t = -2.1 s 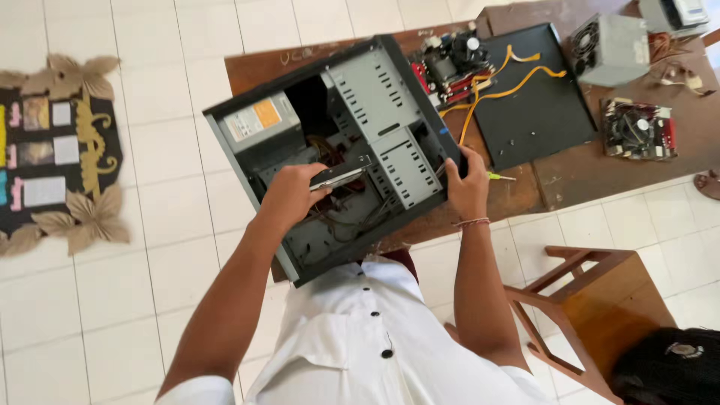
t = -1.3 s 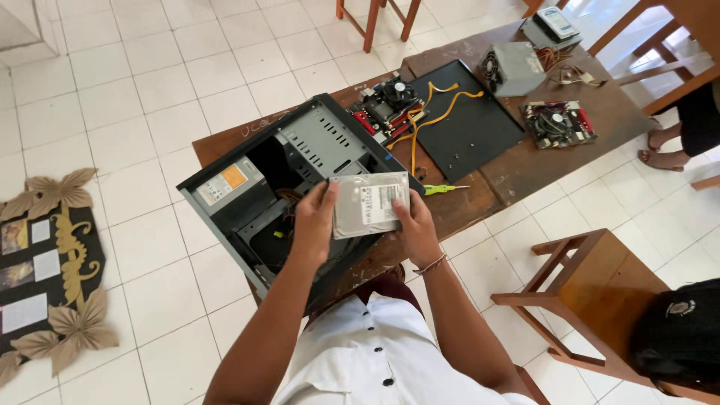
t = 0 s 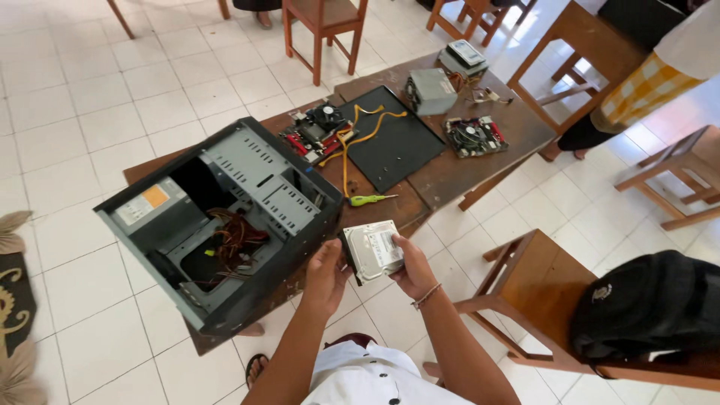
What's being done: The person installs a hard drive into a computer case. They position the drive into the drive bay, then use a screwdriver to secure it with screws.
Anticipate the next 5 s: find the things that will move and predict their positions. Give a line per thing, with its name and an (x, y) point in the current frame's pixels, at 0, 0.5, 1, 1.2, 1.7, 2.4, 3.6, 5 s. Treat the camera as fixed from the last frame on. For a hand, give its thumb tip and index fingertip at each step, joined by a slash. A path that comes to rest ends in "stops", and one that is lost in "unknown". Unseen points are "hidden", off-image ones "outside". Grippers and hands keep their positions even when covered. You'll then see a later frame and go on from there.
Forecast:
silver hard drive: (374, 250) (291, 258) (223, 278) (229, 273) (241, 247) (258, 194) (228, 172) (227, 160)
left hand: (338, 240)/(341, 246) (246, 251)/(252, 258) (162, 268)/(181, 269) (171, 274)/(185, 266) (184, 249)/(196, 232) (201, 214)/(195, 174) (200, 221)/(165, 157) (155, 198)/(162, 166)
right hand: (392, 235)/(386, 240) (318, 231)/(313, 241) (251, 257)/(251, 252) (258, 256)/(258, 252) (267, 240)/(268, 233) (294, 205)/(306, 176) (262, 167)/(245, 175) (274, 181)/(283, 142)

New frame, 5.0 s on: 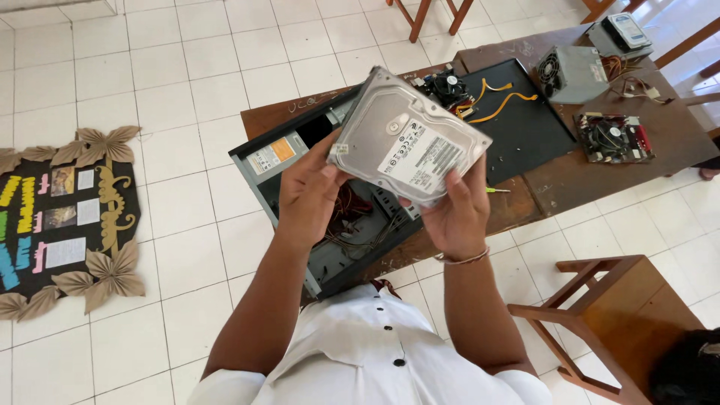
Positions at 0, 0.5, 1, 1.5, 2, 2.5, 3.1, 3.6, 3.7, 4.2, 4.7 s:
silver hard drive: (409, 137) (439, 151) (438, 182) (432, 185) (432, 182) (410, 196) (396, 172) (410, 179) (416, 181) (416, 180) (393, 189)
left hand: (331, 166)/(341, 131) (370, 198)/(370, 161) (386, 222)/(388, 191) (382, 224)/(385, 195) (383, 219)/(388, 191) (352, 176)/(366, 160) (349, 180)/(360, 174) (376, 193)/(368, 189) (386, 203)/(374, 195) (396, 211)/(372, 216) (360, 199)/(378, 210)
right hand: (457, 171)/(468, 124) (495, 154)/(487, 118) (477, 163)/(462, 144) (473, 167)/(458, 151) (470, 166)/(456, 146) (450, 169)/(440, 141) (445, 162)/(431, 142) (441, 150)/(429, 134) (444, 144)/(429, 133) (443, 140)/(419, 125) (444, 158)/(413, 156)

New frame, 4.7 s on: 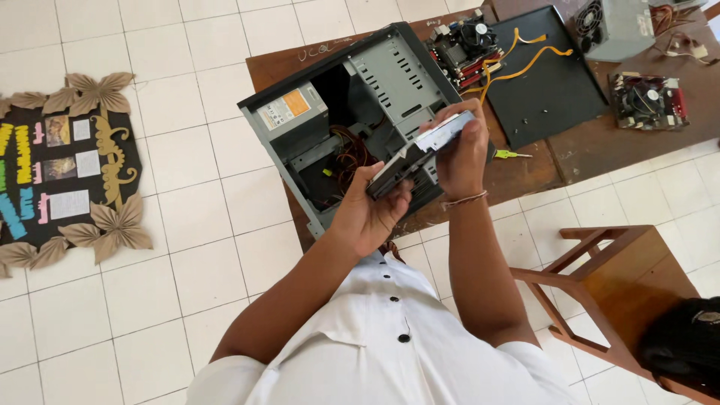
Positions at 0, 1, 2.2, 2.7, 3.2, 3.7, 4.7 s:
silver hard drive: (420, 153) (395, 167) (361, 154) (374, 152) stops
left hand: (382, 163)/(400, 175) (370, 175)/(359, 144) (352, 174)/(349, 153) (360, 173)/(359, 157) (364, 173)/(365, 158) (369, 166)/(368, 151) (369, 166)/(367, 149)
right hand: (482, 122)/(444, 117) (431, 154)/(436, 117) (458, 144)/(463, 125) (446, 149)/(447, 136) (447, 148)/(446, 137) stops

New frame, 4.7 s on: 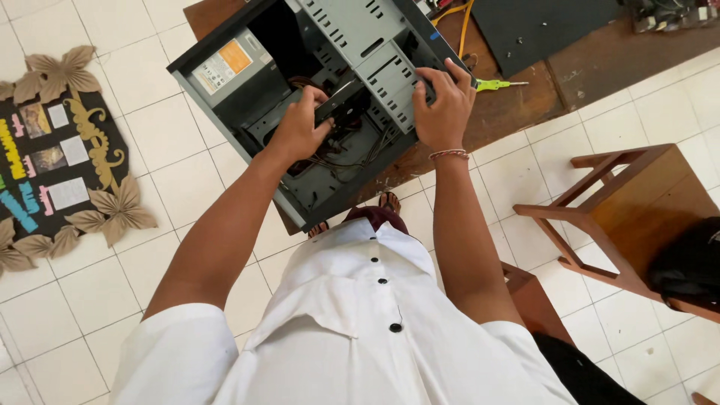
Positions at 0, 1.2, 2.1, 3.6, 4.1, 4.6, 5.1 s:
silver hard drive: (340, 104) (348, 113) (351, 105) (344, 101) (355, 93) (348, 89) (348, 92)
left hand: (333, 122)/(328, 102) (342, 124)/(333, 99) (343, 130)/(341, 96) (336, 121)/(336, 93) (355, 105)/(354, 73) (347, 110)/(342, 84) (352, 109)/(339, 84)
right hand: (420, 83)/(415, 73) (420, 82)/(412, 80) (420, 81)/(413, 79) (420, 82)/(413, 80) (418, 83)/(414, 79) (419, 82)/(413, 81) (440, 68)/(435, 56)

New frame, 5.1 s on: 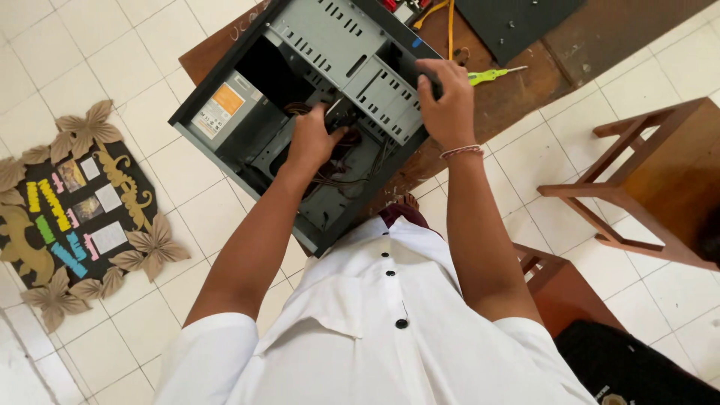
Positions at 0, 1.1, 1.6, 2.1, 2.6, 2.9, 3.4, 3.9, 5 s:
left hand: (347, 128)/(330, 106) (358, 113)/(340, 105) (358, 116)/(345, 98) (360, 118)/(347, 102) (362, 116)/(348, 101) (361, 116)/(346, 104) (362, 112)/(339, 87) (360, 121)/(335, 93) (363, 118)/(329, 94)
right hand: (425, 77)/(417, 65) (411, 59)/(396, 47) (406, 65)/(389, 44) (402, 61)/(396, 47) (405, 59)/(396, 48) (405, 63)/(395, 49) (401, 63)/(395, 51) (401, 65)/(392, 55) (413, 53)/(405, 27)

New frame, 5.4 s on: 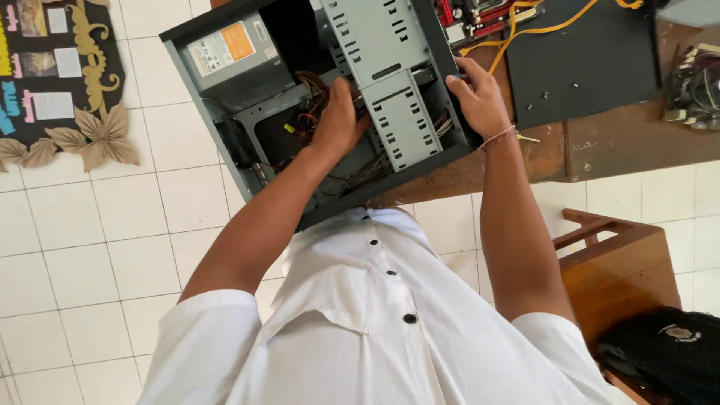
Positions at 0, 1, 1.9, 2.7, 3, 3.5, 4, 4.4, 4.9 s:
left hand: (375, 115)/(358, 82) (371, 117)/(361, 75) (375, 119)/(364, 91) (379, 119)/(363, 94) (380, 125)/(348, 83) (367, 121)/(359, 99) (399, 111)/(351, 93) (397, 113)/(349, 99) (390, 115)/(353, 98)
right hand: (451, 76)/(445, 64) (430, 85)/(423, 70) (431, 82)/(428, 65) (481, 107)/(480, 83) (476, 105)/(474, 83) (471, 107)/(470, 84) (439, 111)/(434, 72) (435, 90)/(428, 71) (440, 84)/(426, 65)

